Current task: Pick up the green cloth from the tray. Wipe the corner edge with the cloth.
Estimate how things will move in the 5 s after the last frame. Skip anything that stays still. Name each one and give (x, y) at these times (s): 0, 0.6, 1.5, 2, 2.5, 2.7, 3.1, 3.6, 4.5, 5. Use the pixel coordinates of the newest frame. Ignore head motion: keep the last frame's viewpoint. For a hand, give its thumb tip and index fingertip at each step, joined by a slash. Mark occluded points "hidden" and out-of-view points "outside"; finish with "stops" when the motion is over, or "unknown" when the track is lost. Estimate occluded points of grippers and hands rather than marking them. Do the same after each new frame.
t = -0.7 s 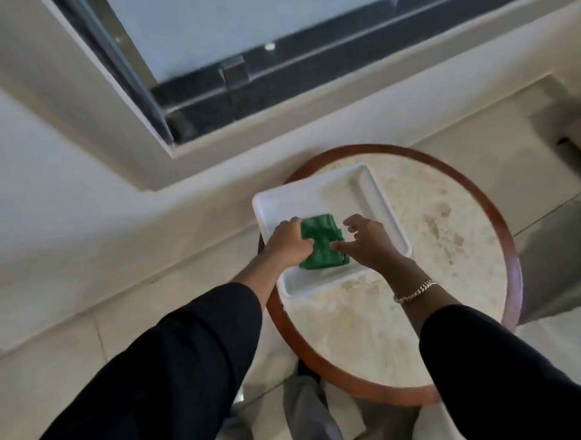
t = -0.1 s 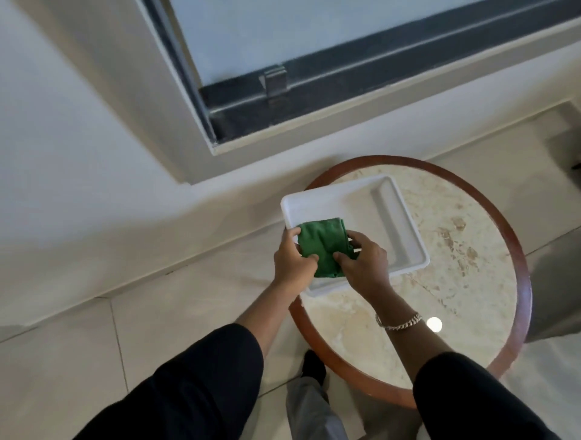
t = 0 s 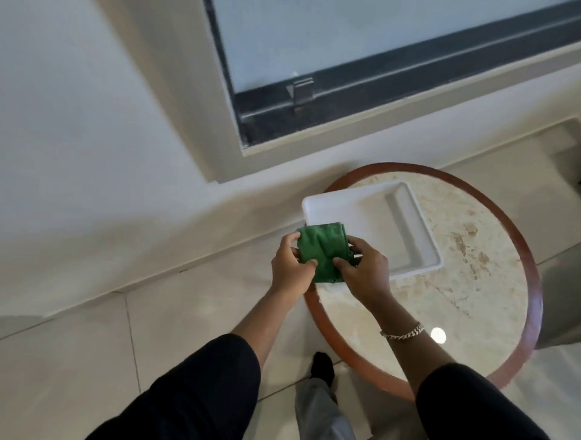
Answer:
green cloth: (324, 251) (189, 302) (193, 278) (190, 279) (190, 280) (213, 269) (176, 283) (177, 284) (204, 275) (215, 270)
left hand: (313, 262)/(301, 234) (183, 311)/(174, 293) (174, 298)/(158, 287) (174, 298)/(158, 287) (170, 301)/(155, 288) (167, 303)/(154, 290) stops
right hand: (337, 262)/(341, 240) (198, 307)/(197, 290) (186, 288)/(186, 276) (182, 287)/(183, 275) (180, 287)/(181, 275) (204, 275)/(208, 264) (167, 293)/(167, 279) (168, 296)/(167, 282) (193, 280)/(197, 271) (207, 275)/(211, 266)

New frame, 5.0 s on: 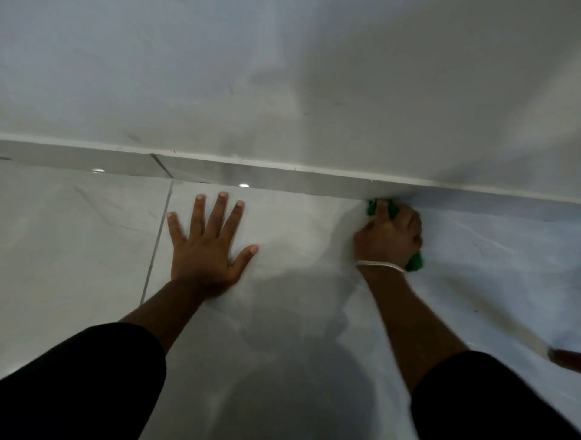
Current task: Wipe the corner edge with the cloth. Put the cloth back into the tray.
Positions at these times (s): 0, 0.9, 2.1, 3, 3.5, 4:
green cloth: (394, 229) (375, 229) (369, 212) (404, 225) (355, 200) hidden
left hand: (254, 246)/(237, 201) (253, 246)/(236, 201) (251, 247)/(236, 203) (251, 248)/(236, 204) (271, 206)/(245, 208) unknown
right hand: (375, 230)/(380, 215) (348, 231)/(360, 214) (371, 229)/(367, 209) (409, 222)/(419, 209) (366, 189)/(387, 165) unknown

